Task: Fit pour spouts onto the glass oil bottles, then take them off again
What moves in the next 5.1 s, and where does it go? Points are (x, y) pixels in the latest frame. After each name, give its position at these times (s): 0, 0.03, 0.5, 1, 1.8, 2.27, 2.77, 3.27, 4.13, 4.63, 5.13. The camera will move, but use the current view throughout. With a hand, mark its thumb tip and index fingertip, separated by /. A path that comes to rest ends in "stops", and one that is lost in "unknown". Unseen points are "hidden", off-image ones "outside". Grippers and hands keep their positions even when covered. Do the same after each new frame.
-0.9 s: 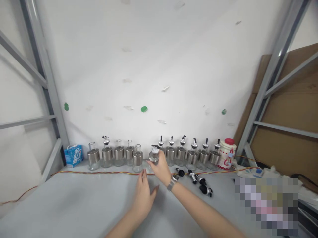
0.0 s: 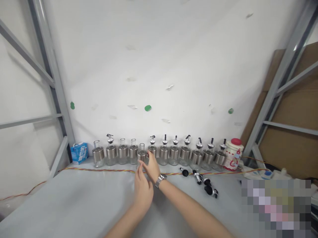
glass oil bottle with steel sleeve: (142, 157) (142, 157) (148, 162) (165, 188) (169, 191) (168, 193) (169, 193) (168, 193) (166, 194) (146, 162) (137, 160)
black and silver pour spout: (184, 173) (184, 173) (184, 173) (185, 171) (179, 163) (171, 169) (170, 173) (170, 175) (167, 172) (143, 152) (134, 153)
left hand: (146, 181)/(142, 164) (147, 181)/(142, 164) (150, 176)/(140, 162) (172, 202)/(165, 180) (177, 209)/(170, 183) (177, 210)/(170, 183) (179, 211)/(169, 180) unknown
right hand: (142, 160)/(147, 151) (140, 160)/(146, 150) (144, 169)/(148, 155) (181, 168)/(185, 169) (179, 160)/(176, 160) (169, 160)/(163, 164) (167, 168)/(160, 171) (170, 176)/(163, 167) (164, 181)/(165, 170) (144, 158)/(143, 145) (135, 158)/(134, 149)

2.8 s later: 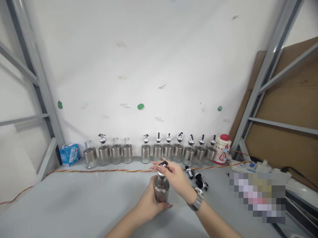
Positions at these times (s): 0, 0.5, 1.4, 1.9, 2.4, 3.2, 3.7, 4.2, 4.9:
glass oil bottle with steel sleeve: (161, 190) (161, 190) (159, 191) (138, 161) (130, 159) (137, 155) stops
glass oil bottle with steel sleeve: (127, 152) (127, 152) (127, 152) (127, 152) (127, 152) (126, 151) (125, 152) (130, 167) (155, 183)
black and silver pour spout: (162, 170) (162, 172) (160, 170) (136, 151) (127, 152) (137, 141) stops
black and silver pour spout: (190, 173) (190, 173) (190, 173) (190, 173) (190, 173) (190, 173) (190, 173) (190, 173) (182, 167)
right hand: (159, 166)/(153, 169) (162, 173)/(155, 165) (157, 179)/(158, 168) (137, 157)/(136, 145) (128, 158)/(127, 148) (125, 153)/(124, 147) (122, 147)/(121, 144) (134, 164)/(128, 156) (178, 167)/(179, 166)

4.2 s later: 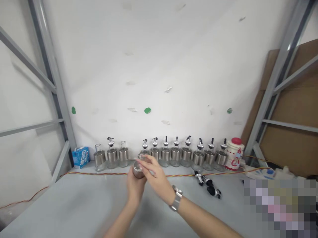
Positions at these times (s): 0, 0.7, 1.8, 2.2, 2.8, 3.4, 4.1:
glass oil bottle with steel sleeve: (139, 171) (165, 188) (166, 190) (166, 190) (166, 191) (165, 187) (164, 185)
black and silver pour spout: (200, 177) (191, 172) (167, 168) (167, 170) (166, 172) (165, 167) (164, 166)
left hand: (148, 171)/(142, 164) (174, 200)/(166, 181) (176, 202)/(169, 182) (176, 203)/(168, 182) (176, 203)/(168, 182) (164, 199)/(166, 189) (168, 199)/(166, 183)
right hand: (143, 167)/(137, 160) (187, 172)/(187, 171) (166, 162)/(170, 166) (166, 166)/(165, 171) (164, 167)/(163, 175) (167, 194)/(164, 171) (164, 176)/(164, 165)

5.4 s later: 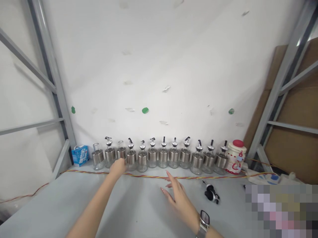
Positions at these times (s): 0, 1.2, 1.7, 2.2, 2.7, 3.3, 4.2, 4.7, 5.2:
glass oil bottle with steel sleeve: (121, 154) (118, 152) (159, 190) (158, 190) (164, 195) (161, 196) (156, 195) (159, 201) (133, 177)
black and silver pour spout: (212, 196) (210, 192) (197, 189) (180, 176) (161, 166) (161, 170) (157, 175) (159, 176) (133, 160)
left hand: (127, 167)/(126, 164) (119, 146)/(111, 144) (156, 179)/(151, 182) (159, 192)/(154, 176) (166, 200)/(163, 181) (165, 199)/(163, 180) (159, 195)/(159, 173) (162, 175)/(164, 177) (136, 179)/(129, 166)
right hand: (166, 189)/(167, 172) (203, 183)/(203, 180) (199, 195)/(195, 192) (186, 172)/(179, 172) (167, 165)/(161, 157) (164, 175)/(160, 172) (178, 197)/(170, 181) (200, 180)/(204, 181) unknown

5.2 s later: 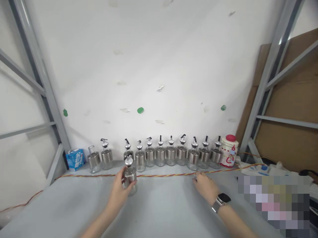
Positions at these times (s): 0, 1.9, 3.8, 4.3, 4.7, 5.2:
glass oil bottle with steel sleeve: (130, 178) (118, 161) stops
glass oil bottle with steel sleeve: (94, 160) (112, 164) hidden (70, 217) (113, 206) (158, 194)
black and silver pour spout: (129, 161) (116, 145) stops
left hand: (134, 179)/(126, 167) (120, 171)/(114, 163) unknown

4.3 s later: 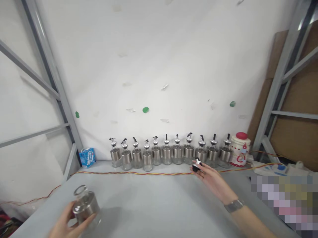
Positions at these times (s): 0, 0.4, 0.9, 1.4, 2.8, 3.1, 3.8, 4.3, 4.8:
glass oil bottle with steel sleeve: (86, 208) (124, 200) (166, 191) (166, 191) (167, 200) (168, 198) (165, 195) (165, 194) (162, 190)
black and silver pour spout: (196, 166) (191, 166) (193, 166) (164, 166) (165, 177) (166, 175) (164, 173) (164, 172) (161, 171)
right hand: (199, 166)/(197, 162) (193, 166)/(191, 163) (195, 163)/(194, 162) (163, 163)/(161, 163) (162, 176)/(162, 183) (169, 173)/(162, 170) (164, 179)/(159, 164) (165, 181)/(166, 165) (158, 179)/(162, 168)

